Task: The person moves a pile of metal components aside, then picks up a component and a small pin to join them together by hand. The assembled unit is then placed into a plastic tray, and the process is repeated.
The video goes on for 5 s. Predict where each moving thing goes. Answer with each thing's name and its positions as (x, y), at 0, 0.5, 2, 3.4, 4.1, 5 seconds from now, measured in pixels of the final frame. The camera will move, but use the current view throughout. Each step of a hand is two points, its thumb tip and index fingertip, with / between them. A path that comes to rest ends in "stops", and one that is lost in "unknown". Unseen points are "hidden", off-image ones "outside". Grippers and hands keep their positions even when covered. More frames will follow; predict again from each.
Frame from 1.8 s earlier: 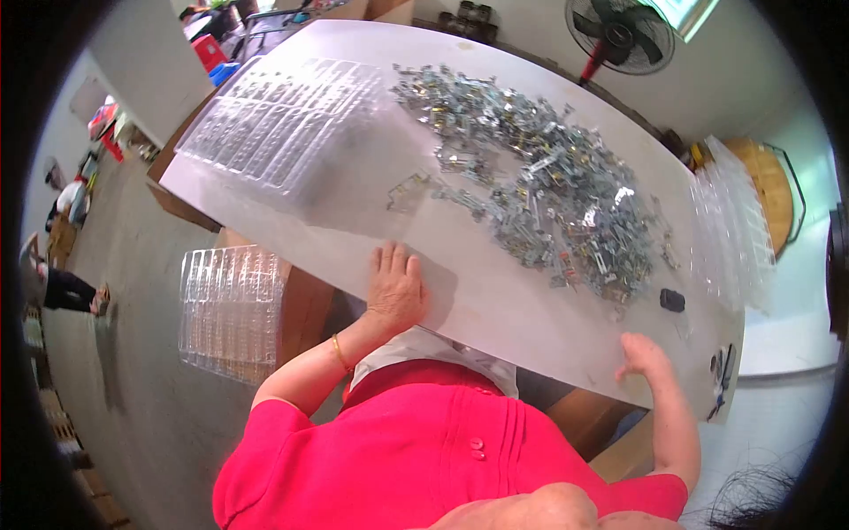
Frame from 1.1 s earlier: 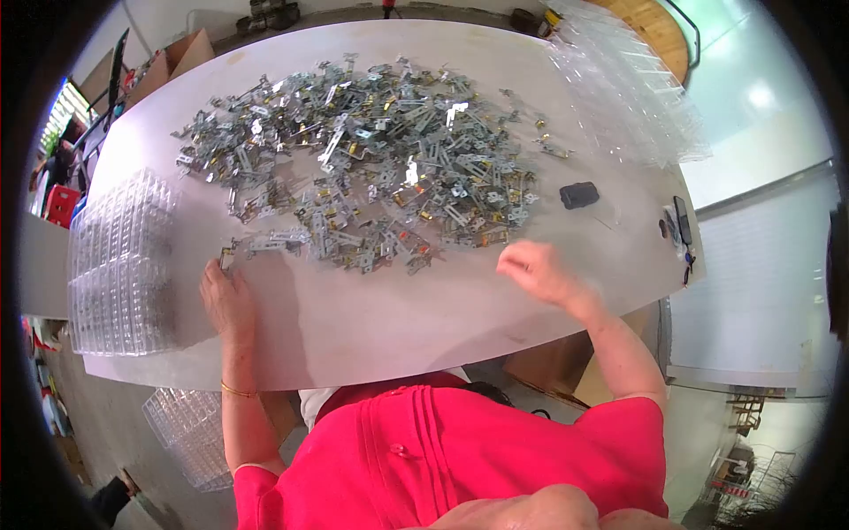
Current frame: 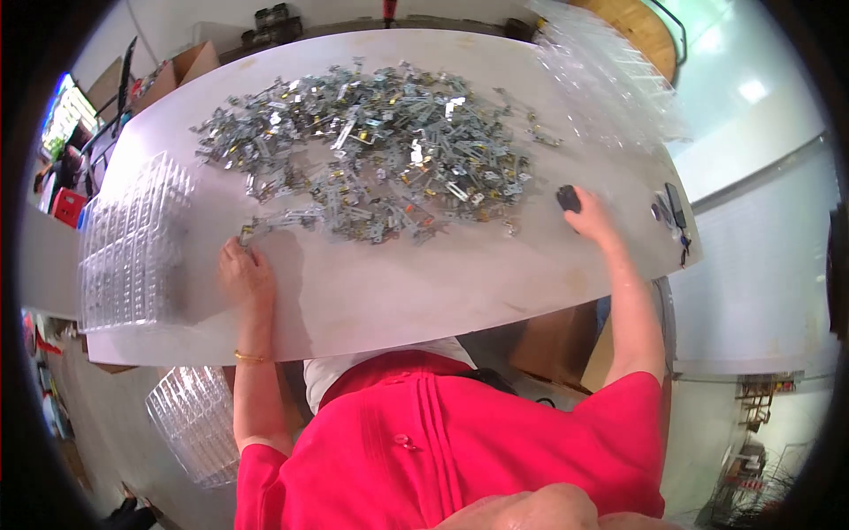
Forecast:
small black case: (569, 199) hidden (551, 187) stops
right hand: (571, 211)/(574, 186) (525, 195)/(526, 183) (602, 196)/(612, 192) (596, 192)/(606, 186) (492, 197)/(493, 180) (544, 142)/(540, 134)

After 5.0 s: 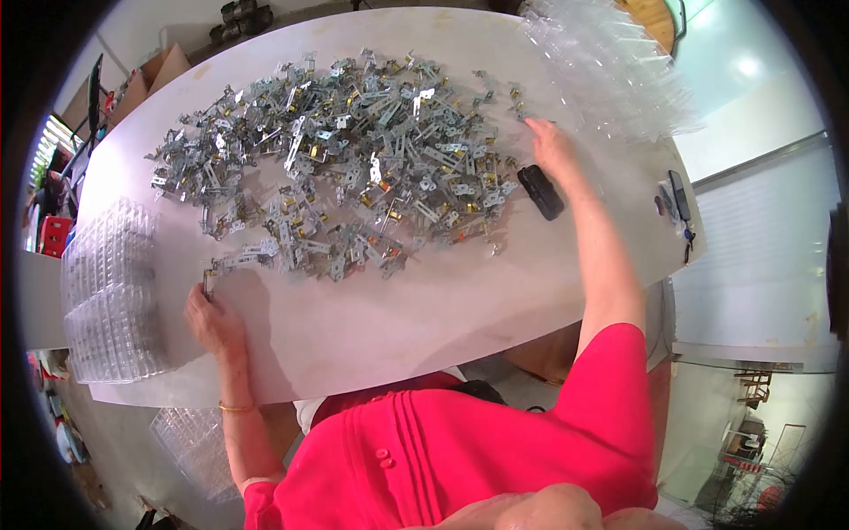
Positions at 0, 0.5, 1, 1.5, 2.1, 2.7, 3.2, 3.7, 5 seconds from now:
pile of metal components: (338, 156) (338, 156) (338, 154) (331, 148) (327, 158) (316, 159) (297, 146) stops
metal bracket with brass fitting: (208, 281) (208, 280) (211, 286) (211, 286) (211, 286) (201, 289) (190, 295) (190, 295) (201, 308)
left hand: (214, 296)/(200, 284) (215, 294)/(201, 283) (221, 295)/(201, 283) (349, 273)/(360, 237) (311, 317)/(315, 291) (208, 317)/(198, 311) (200, 315)/(199, 321) (207, 316)/(205, 321) (308, 485)/(323, 484)
right hand: (534, 135)/(529, 125) (463, 206)/(460, 170) (481, 189)/(480, 148) (466, 218)/(442, 183) (440, 195)/(421, 150) (334, 323)/(308, 305) (356, 335)/(333, 323) (202, 276)/(198, 260) (197, 282)/(206, 270)

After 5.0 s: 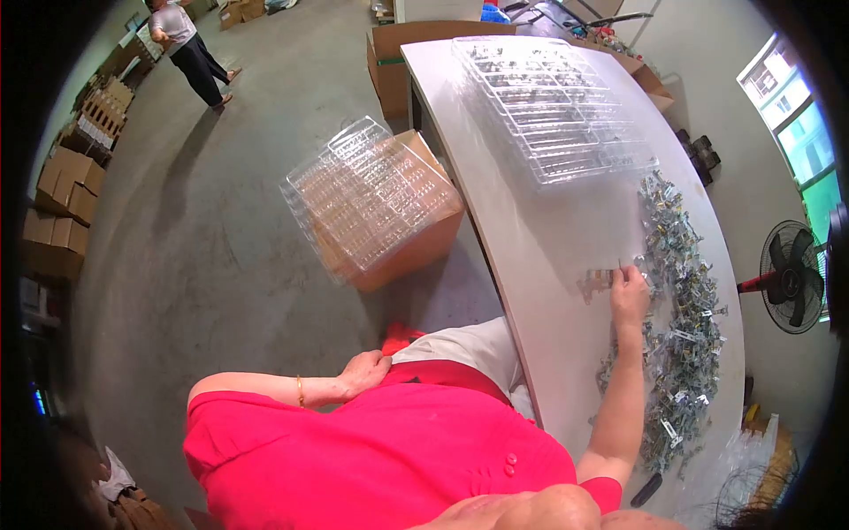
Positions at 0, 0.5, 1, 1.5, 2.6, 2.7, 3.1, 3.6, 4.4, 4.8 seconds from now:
metal bracket with brass fitting: (604, 277) (600, 279) (600, 278) (599, 281) (592, 279) (605, 281) (612, 282) (620, 265) (628, 255) (632, 253)
left hand: (389, 357)/(382, 367) (405, 340)/(399, 350) (365, 379)/(358, 390) (383, 367)/(373, 374) (557, 320)/(558, 312) (594, 298)/(597, 287) (600, 285)/(601, 279) (616, 266)/(615, 263) (626, 258)/(631, 258) (626, 262)/(629, 260)
right hand: (618, 269)/(622, 275) (619, 269)/(622, 273) (618, 271)/(621, 274) (618, 271)/(620, 275) (611, 275)/(611, 278) (609, 275)/(609, 279) (617, 271)/(615, 276) (610, 339)/(613, 334) (599, 314)/(603, 311) (600, 312)/(602, 311)

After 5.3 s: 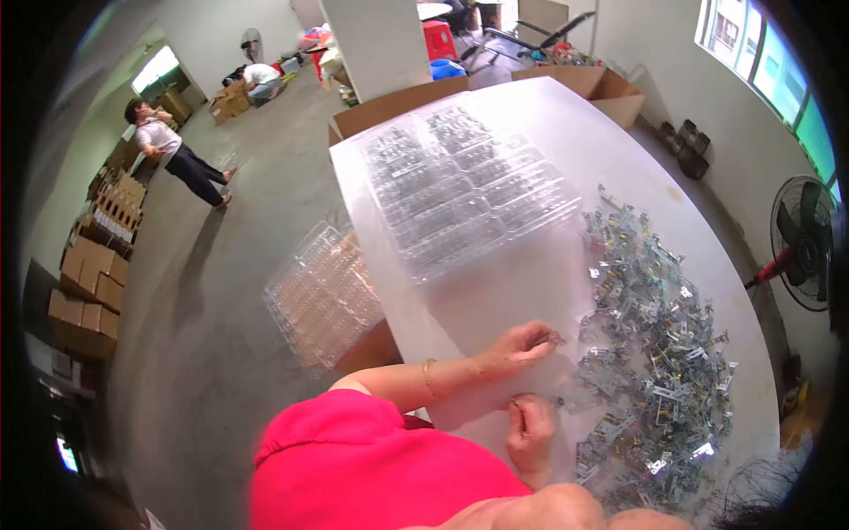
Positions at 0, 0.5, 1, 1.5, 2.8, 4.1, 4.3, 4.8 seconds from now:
metal bracket with brass fitting: (552, 341) (548, 335) (544, 333) (547, 333) (560, 348) (559, 372) (560, 370) (571, 358)
small metal pin: hidden (529, 400) (526, 395) (537, 393) (568, 361) (571, 377) hidden hidden
left hand: (553, 343)/(559, 335) (551, 343)/(555, 337) (548, 344)/(552, 338) (548, 344)/(553, 336) (554, 353)/(561, 348) (555, 378)/(555, 363) (553, 369)/(555, 365) (555, 356)/(575, 344)
right hand: (513, 408)/(517, 405) (527, 406)/(528, 402) (525, 404)/(526, 397) (538, 403)/(537, 389) (564, 375)/(570, 364) (576, 379)/(578, 379) (563, 381)/(566, 379) (597, 375)/(588, 374)

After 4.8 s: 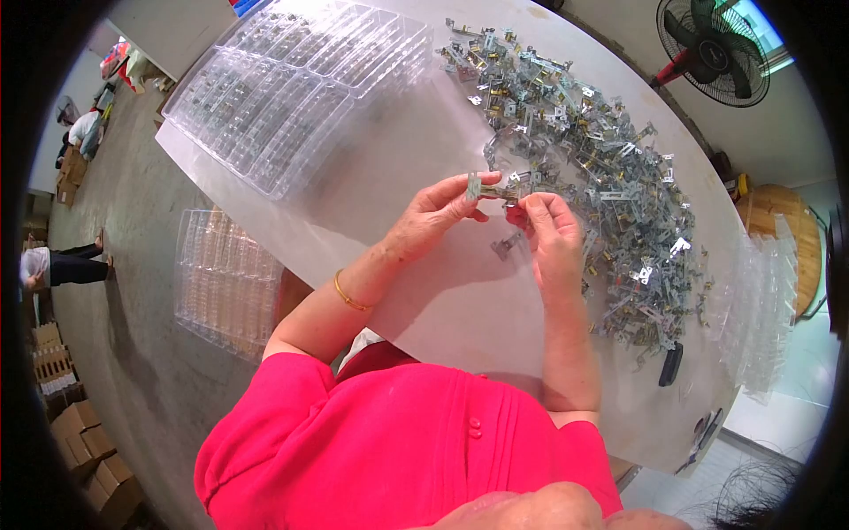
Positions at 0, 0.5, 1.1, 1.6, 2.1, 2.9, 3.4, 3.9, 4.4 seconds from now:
metal bracket with brass fitting: (494, 191) (470, 201) (482, 199) (485, 208) (486, 200) (485, 210) (498, 232) (491, 223) (503, 223)
left hand: (474, 195)/(491, 174) (463, 184)/(483, 196) (471, 190)/(485, 205) (479, 207)/(487, 215) (472, 194)/(479, 209) (475, 206)/(482, 218) (484, 235)/(485, 238) (494, 253)/(489, 243) (481, 232)/(490, 228)
right hand: (534, 198)/(524, 201) (511, 206)/(511, 209) (508, 209)/(514, 205) (504, 212)/(506, 204) (523, 206)/(522, 206) (510, 212)/(510, 208) (514, 218)/(500, 210) (496, 218)/(492, 213) (519, 201)/(512, 197)

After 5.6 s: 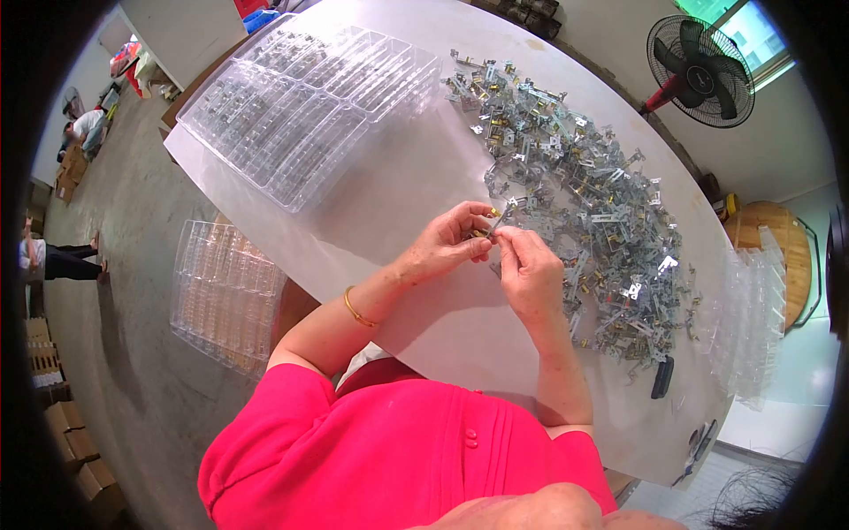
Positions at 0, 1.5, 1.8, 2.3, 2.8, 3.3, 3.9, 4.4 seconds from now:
metal bracket with brass fitting: (496, 221) (422, 186) (282, 113) (245, 106) (255, 103) (260, 107) hidden hidden
small metal pin: (492, 235) (438, 276) (436, 277) (436, 277) (435, 277) (436, 277) (422, 295) (412, 313)
left hand: (488, 243)/(495, 212) (415, 196)/(405, 183) (282, 117)/(272, 112) (244, 117)/(236, 115) (257, 118)/(247, 111) (258, 118)/(248, 114) (375, 156)/(367, 151) (530, 253)/(515, 239)
right hand: (507, 239)/(505, 229) (452, 280)/(451, 276) (451, 280)/(450, 278) (450, 279)/(451, 278) (450, 280)/(451, 277) (450, 279)/(451, 278) (437, 302)/(441, 297) (433, 323)/(433, 318)

